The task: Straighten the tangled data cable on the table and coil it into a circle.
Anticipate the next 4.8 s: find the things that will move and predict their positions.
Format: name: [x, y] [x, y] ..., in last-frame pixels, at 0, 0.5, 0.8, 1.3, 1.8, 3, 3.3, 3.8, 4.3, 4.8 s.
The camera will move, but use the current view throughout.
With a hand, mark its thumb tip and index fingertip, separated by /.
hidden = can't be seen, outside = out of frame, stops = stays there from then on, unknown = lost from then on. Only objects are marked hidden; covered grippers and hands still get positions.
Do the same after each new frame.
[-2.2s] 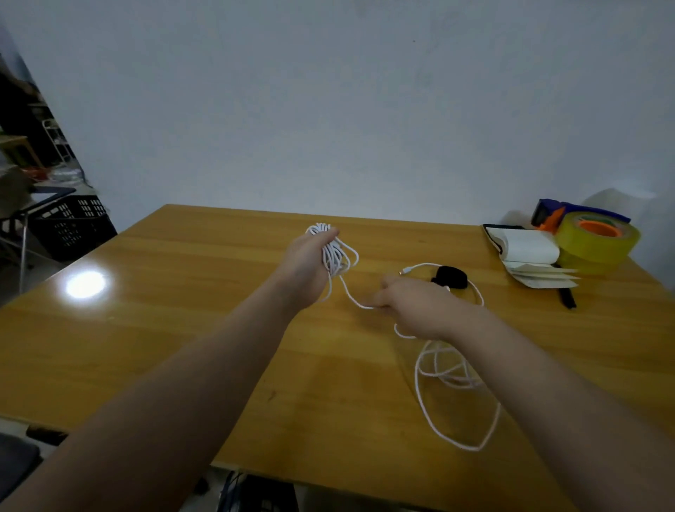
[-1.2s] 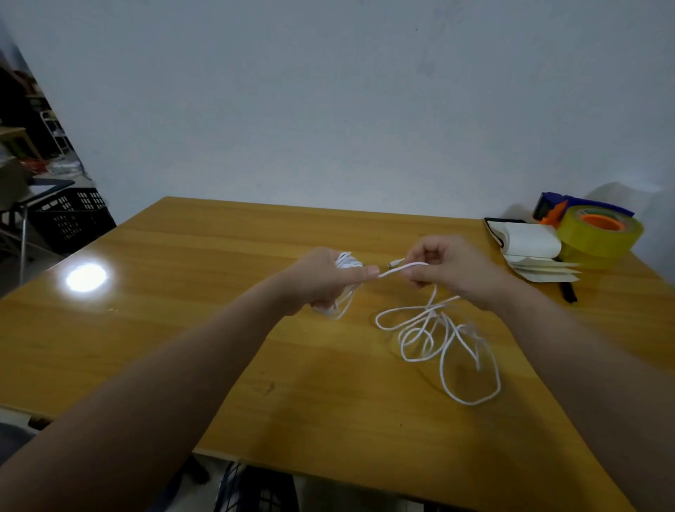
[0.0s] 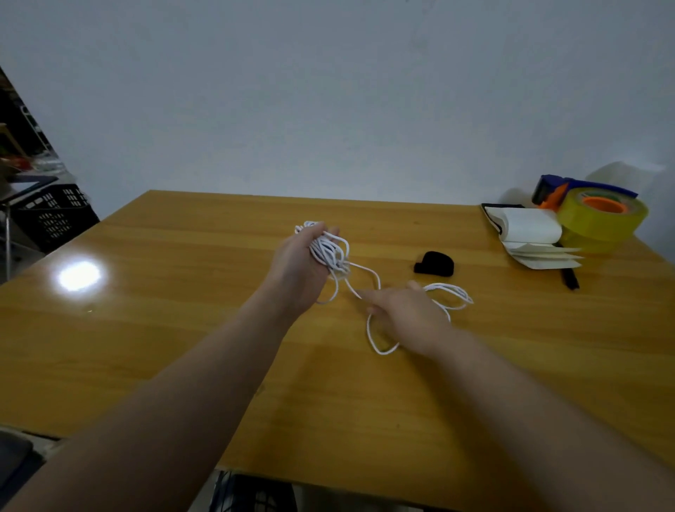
white data cable: [330, 252] [328, 252] [341, 258] [357, 272] [340, 259] [354, 279] [361, 293] [366, 290] [370, 286] [354, 267]
right hand: [375, 304]/[351, 285] [383, 319]/[361, 319] [355, 280]/[345, 289] [350, 276]/[384, 247] [372, 260]/[361, 238] [380, 213]/[381, 239] [338, 278]/[329, 267] [358, 249]/[355, 263] [375, 211]/[377, 249] [342, 272]/[334, 276]

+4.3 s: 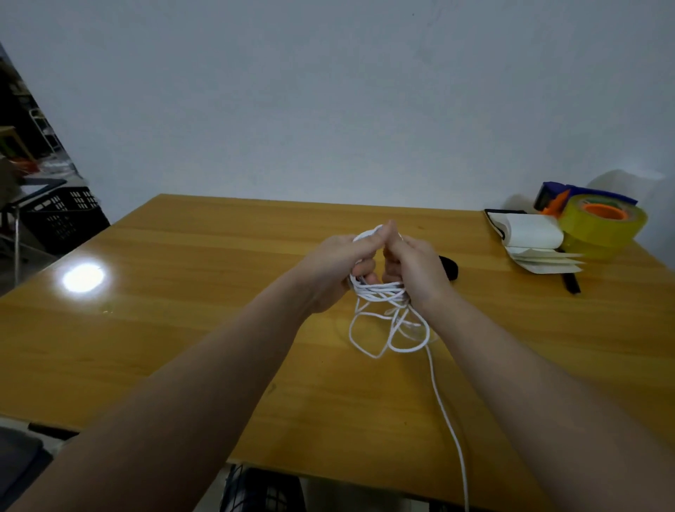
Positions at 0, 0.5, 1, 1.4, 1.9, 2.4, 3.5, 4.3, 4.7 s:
white data cable: [380, 289] [365, 271] [357, 274] [361, 278] [377, 278] [377, 279] [365, 282] [338, 238] [314, 243]
left hand: [392, 225]/[381, 258] [345, 206]/[336, 235] [348, 211]/[328, 238] [350, 226]/[343, 250] [372, 224]/[377, 245] [363, 232]/[356, 238] [359, 233]/[361, 240] [346, 205]/[334, 199] [358, 258]/[355, 259]
right hand: [385, 218]/[386, 254] [354, 276]/[344, 279] [375, 258]/[361, 247] [375, 246]/[360, 240] [369, 255]/[364, 247] [372, 247]/[364, 254] [366, 245]/[364, 270] [371, 290]/[333, 276] [363, 293]/[353, 272]

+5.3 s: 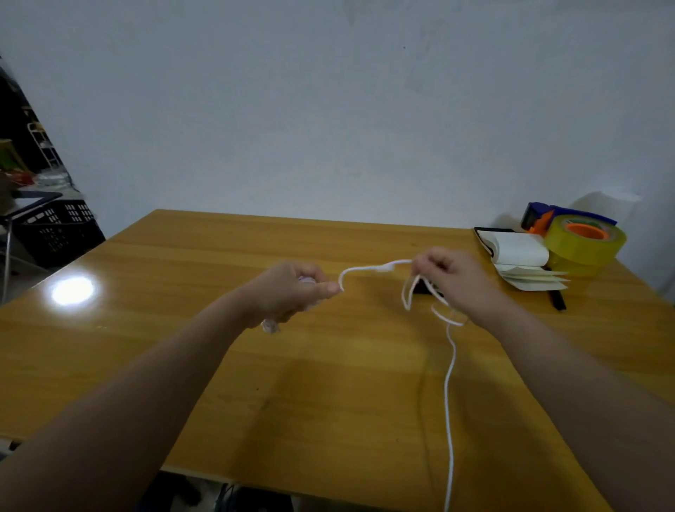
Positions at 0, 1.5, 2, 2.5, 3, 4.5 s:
white data cable: [304, 285] [366, 299] [360, 313] [350, 308] [367, 303] [323, 263]
left hand: [341, 287]/[327, 297] [365, 228]/[376, 282] [342, 242]/[347, 287] [347, 255]/[336, 274] [353, 243]/[375, 252] [321, 249]/[322, 236]
right hand: [413, 259]/[412, 276] [369, 250]/[370, 286] [336, 279]/[353, 294] [362, 285]/[370, 296] [402, 269]/[402, 290] [382, 282]/[375, 286]

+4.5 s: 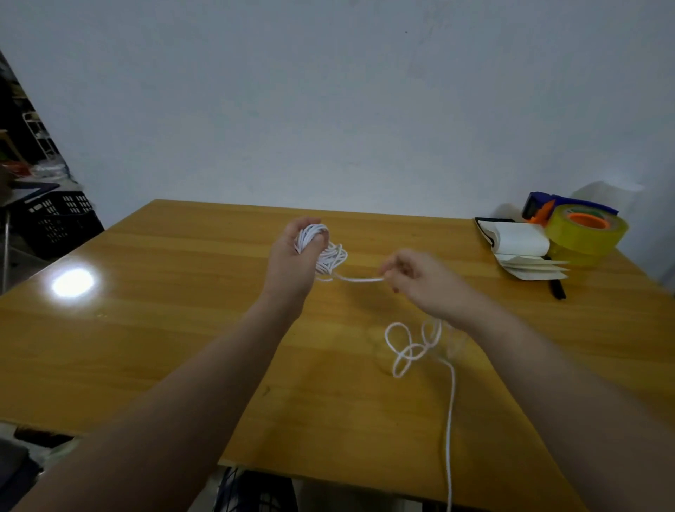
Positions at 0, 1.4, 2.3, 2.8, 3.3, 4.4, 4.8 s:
white data cable: [324, 251] [346, 233] [342, 238] [338, 237] [328, 254] [383, 285] [377, 282]
left hand: [322, 237]/[323, 223] [338, 216]/[336, 199] [332, 221]/[330, 206] [326, 221]/[321, 207] [323, 244]/[334, 227] [376, 225]/[371, 236] [367, 227]/[354, 243]
right hand: [383, 270]/[376, 274] [368, 291]/[359, 278] [366, 292]/[367, 285] [373, 280]/[373, 295] [364, 278]/[342, 279] [364, 270]/[354, 274] [376, 265]/[368, 264]

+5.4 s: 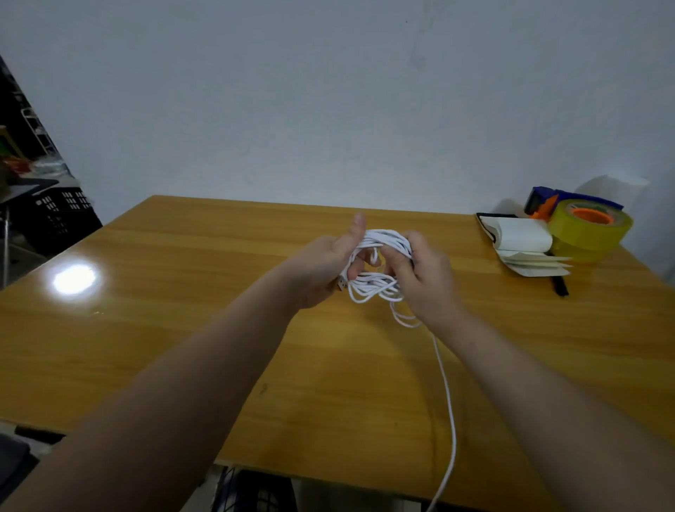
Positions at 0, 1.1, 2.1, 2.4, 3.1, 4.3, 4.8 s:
white data cable: [374, 269] [367, 288] [326, 245] [295, 223] [382, 270] [326, 230] [342, 242]
left hand: [375, 207]/[361, 277] [376, 279]/[361, 302] [327, 221]/[339, 225] [297, 204]/[308, 202] [379, 228]/[376, 286] [340, 217]/[343, 218] [368, 252]/[362, 266]
right hand: [383, 243]/[386, 255] [371, 282]/[367, 260] [406, 259]/[415, 282] [383, 295]/[388, 298] [408, 211]/[407, 213] [379, 302]/[351, 285] [358, 286]/[349, 288]

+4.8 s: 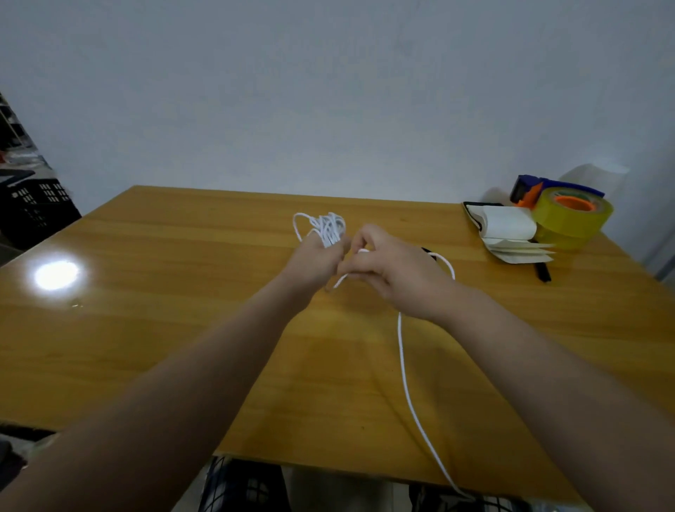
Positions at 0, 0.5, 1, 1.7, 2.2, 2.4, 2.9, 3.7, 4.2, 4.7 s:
white data cable: [327, 229] [356, 247] [319, 255] [305, 222] [303, 225] [299, 243] [327, 232] [323, 220] [343, 251] [346, 240]
left hand: [353, 239]/[349, 254] [386, 257]/[362, 281] [326, 224]/[306, 258] [292, 192]/[306, 199] [300, 201]/[313, 207] [298, 220]/[310, 227] [331, 215]/[341, 218] [330, 205]/[337, 207] [355, 255]/[353, 286] [369, 261]/[361, 268]
right hand: [342, 272]/[334, 274] [376, 251]/[379, 250] [390, 248]/[386, 257] [366, 292]/[367, 295] [365, 286]/[380, 302] [352, 287]/[350, 294] [365, 302]/[334, 287] [365, 293]/[335, 287] [382, 272]/[380, 288] [347, 259]/[345, 279]

